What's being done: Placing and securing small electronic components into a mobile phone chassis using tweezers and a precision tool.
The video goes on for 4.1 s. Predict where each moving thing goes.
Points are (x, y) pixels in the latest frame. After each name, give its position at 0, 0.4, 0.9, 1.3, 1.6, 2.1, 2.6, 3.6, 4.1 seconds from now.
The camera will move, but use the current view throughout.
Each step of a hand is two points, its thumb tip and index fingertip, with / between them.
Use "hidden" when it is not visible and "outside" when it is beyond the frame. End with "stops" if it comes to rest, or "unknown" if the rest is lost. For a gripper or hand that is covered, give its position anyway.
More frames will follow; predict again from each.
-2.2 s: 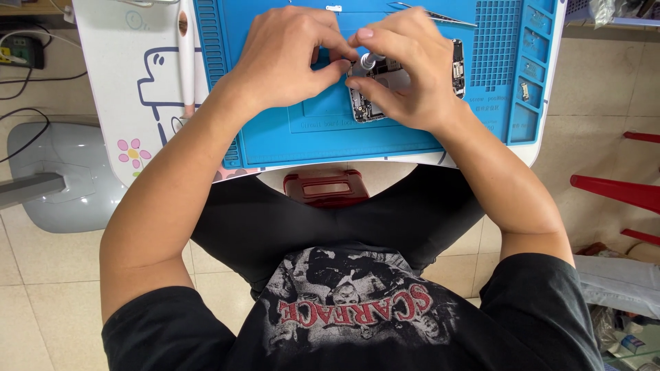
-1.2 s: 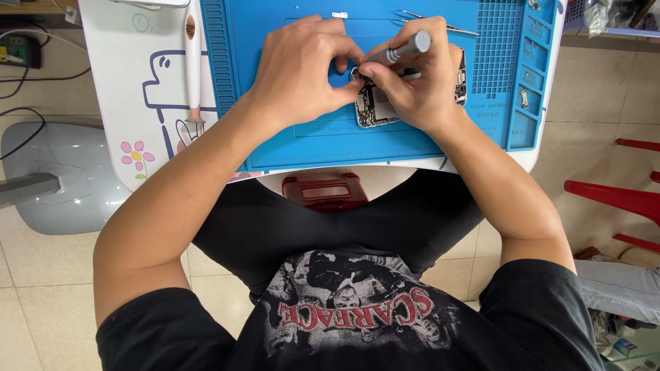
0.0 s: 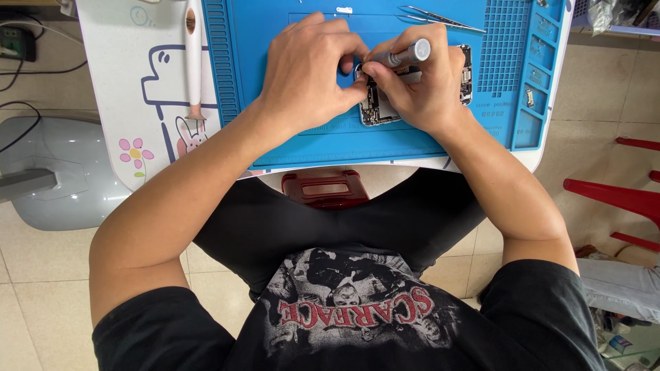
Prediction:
left hand: (364, 79)/(363, 68) (366, 79)/(364, 68) (366, 79)/(366, 68) (362, 78)/(363, 68) (362, 77)/(345, 72) (360, 76)/(344, 76) (363, 78)/(355, 67) (362, 73)/(344, 76) (362, 76)/(346, 65)
right hand: (365, 62)/(398, 49) (366, 63)/(398, 50) (360, 61)/(391, 53) (390, 47)/(393, 46) (361, 42)/(369, 44) (352, 44)/(350, 29) (377, 33)/(364, 18) (360, 38)/(358, 35) (358, 23)/(356, 21)

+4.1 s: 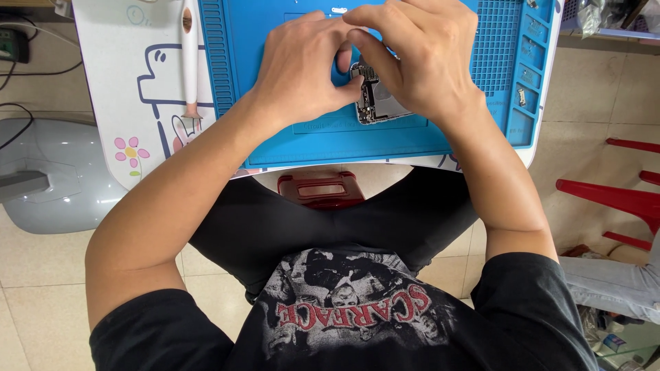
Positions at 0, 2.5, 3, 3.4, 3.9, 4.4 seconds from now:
open silver phone chassis: (404, 89) (414, 89) (423, 94) (392, 98) (365, 99) (371, 99)
left hand: (359, 76)/(344, 65) outside/(352, 9) unknown
right hand: (356, 22)/(354, 20) (429, 79)/(440, 42) (414, 125)/(431, 55) (372, 126)/(420, 86) (332, 108)/(394, 56) (440, 32)/(456, 16)

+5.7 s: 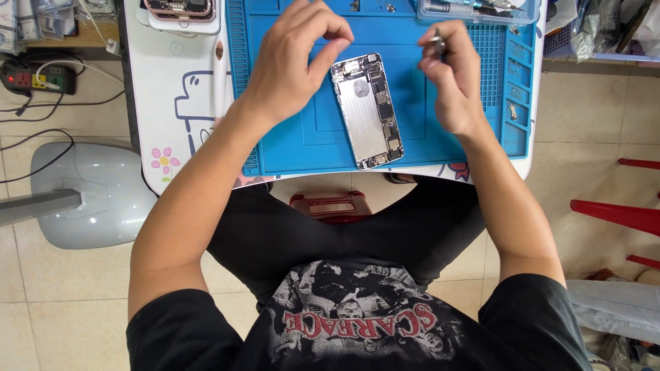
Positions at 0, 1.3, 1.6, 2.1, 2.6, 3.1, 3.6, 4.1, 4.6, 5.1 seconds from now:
open silver phone chassis: (367, 111) (365, 110) (368, 110) (364, 111) (370, 111) (364, 114) (364, 114) (348, 101) (346, 100) (346, 115)
curved metal tweezers: (437, 45) (405, 60) (423, 52) (443, 47) (442, 53) (443, 54) (444, 56) (452, 51) stops
left hand: (345, 36)/(344, 41) (351, 83)/(328, 66) (342, 62)/(329, 65) (340, 83)/(330, 66) (351, 97)/(349, 47) (343, 89)/(342, 50) (336, 103)/(344, 85) (325, 76)/(344, 75) (328, 75)/(351, 70) (350, 81)/(365, 78)
right hand: (427, 60)/(418, 49) (410, 57)/(408, 50) (415, 57)/(413, 46) (434, 47)/(433, 47) (432, 52)/(432, 53) (434, 52)/(434, 52) (436, 52)/(436, 56) (440, 50)/(443, 49) stops

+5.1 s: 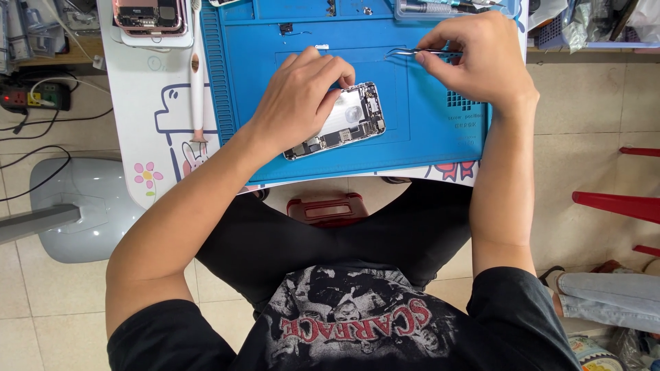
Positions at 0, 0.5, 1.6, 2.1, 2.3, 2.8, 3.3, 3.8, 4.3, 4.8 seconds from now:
curved metal tweezers: (429, 53) (426, 52) (402, 69) (398, 74) stops
left hand: (333, 87)/(346, 84) (322, 80)/(335, 90) (350, 75)/(347, 80) (349, 75)/(345, 83) (350, 75)/(346, 84) (345, 69)/(343, 75) (341, 74)/(339, 83) (344, 76)/(342, 86) stops
right hand: (419, 51)/(421, 50) (417, 49)/(419, 55) (389, 66)/(391, 69) (386, 71)/(387, 74) (384, 71)/(386, 76) (383, 74)/(385, 79) (384, 69)/(383, 72) (382, 73)/(384, 77) (386, 74)/(387, 77) (383, 74)/(388, 81)

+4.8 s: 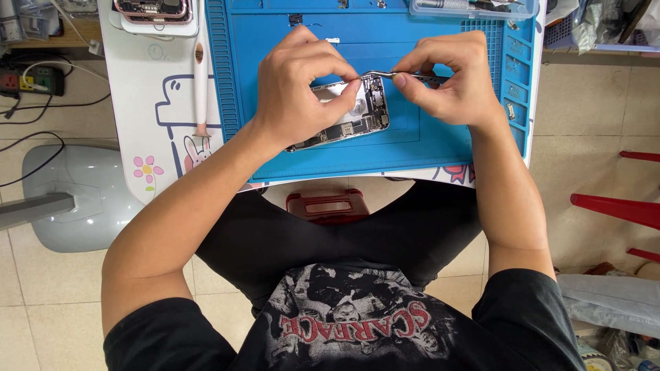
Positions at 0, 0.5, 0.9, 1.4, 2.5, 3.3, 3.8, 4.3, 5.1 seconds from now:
curved metal tweezers: (408, 75) (407, 68) (414, 74) (415, 81) (417, 80) (416, 80) (441, 43) (441, 44) outside
tiny metal component: (361, 77) (362, 71) (377, 73) hidden hidden hidden hidden hidden hidden
left hand: (356, 77)/(353, 86) (358, 74)/(353, 75) (362, 106)/(363, 79) (361, 102)/(364, 86) (355, 100)/(371, 78) (353, 95)/(371, 78) (351, 87)/(371, 77) (347, 77)/(347, 80) (331, 75)/(334, 100)
right hand: (395, 72)/(398, 79) (401, 64)/(402, 73) (416, 68)/(412, 79) (413, 78)/(407, 85) (409, 76)/(411, 84) (408, 77)/(409, 84) (455, 39)/(444, 42) (427, 44)/(429, 34) outside

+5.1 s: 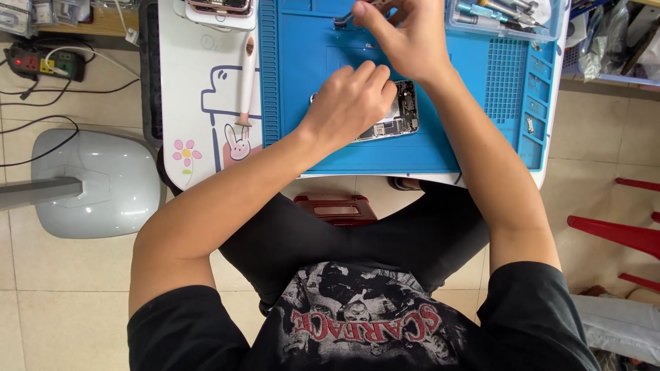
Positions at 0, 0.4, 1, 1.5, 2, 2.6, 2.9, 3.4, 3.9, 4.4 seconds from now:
curved metal tweezers: (375, 7) (365, 3) (367, 2) (453, 21) (456, 50) (458, 91) (449, 97) (452, 96) (448, 97) (447, 99)
tiny silver bracket: hidden hidden hidden (395, 39) (401, 69) (404, 61) (405, 63) stops
left hand: (369, 79)/(370, 102) (364, 77)/(369, 100) (364, 75)/(369, 99) (384, 56)/(382, 54) (397, 62)/(395, 67) (403, 64)/(401, 63) stops
right hand: (359, 5)/(367, 7) (345, 3)/outside (344, 3)/(350, 2) (426, 21)/(422, 27) (429, 51)/(424, 59) (430, 79)/(442, 81) (424, 86)/(433, 87) (426, 85)/(435, 86) (422, 88)/(431, 88) (421, 88)/(430, 89)

